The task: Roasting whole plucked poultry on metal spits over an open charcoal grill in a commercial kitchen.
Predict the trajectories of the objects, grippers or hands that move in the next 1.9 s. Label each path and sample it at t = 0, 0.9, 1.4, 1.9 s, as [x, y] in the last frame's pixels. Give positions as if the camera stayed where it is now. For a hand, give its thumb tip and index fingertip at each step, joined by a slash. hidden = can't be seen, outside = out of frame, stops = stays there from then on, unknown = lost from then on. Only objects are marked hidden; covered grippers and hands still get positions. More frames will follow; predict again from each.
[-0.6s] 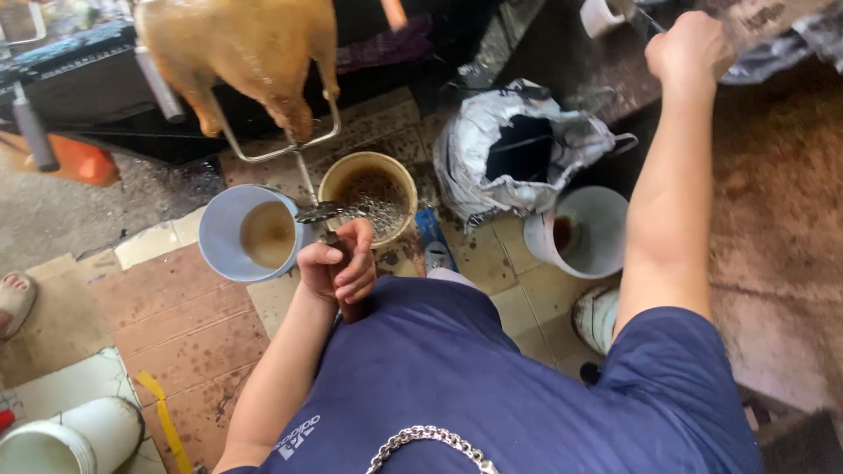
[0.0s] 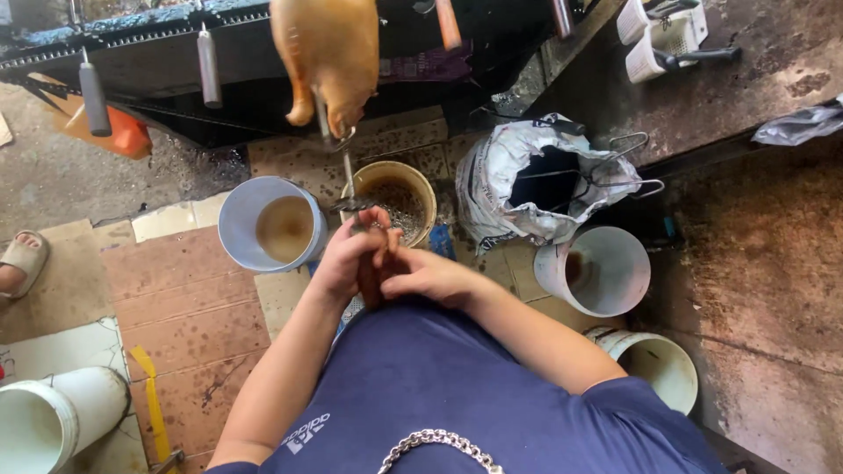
whole poultry on a metal spit with wooden handle: [335, 90] [453, 85] [431, 81] [427, 84]
left hand: [380, 239]/[385, 225] [289, 400]/[284, 403] [279, 317]/[283, 320] [271, 347]/[273, 347]
right hand: [389, 284]/[373, 265] [405, 259]/[417, 262] [392, 259]/[406, 257] [391, 257]/[405, 261]

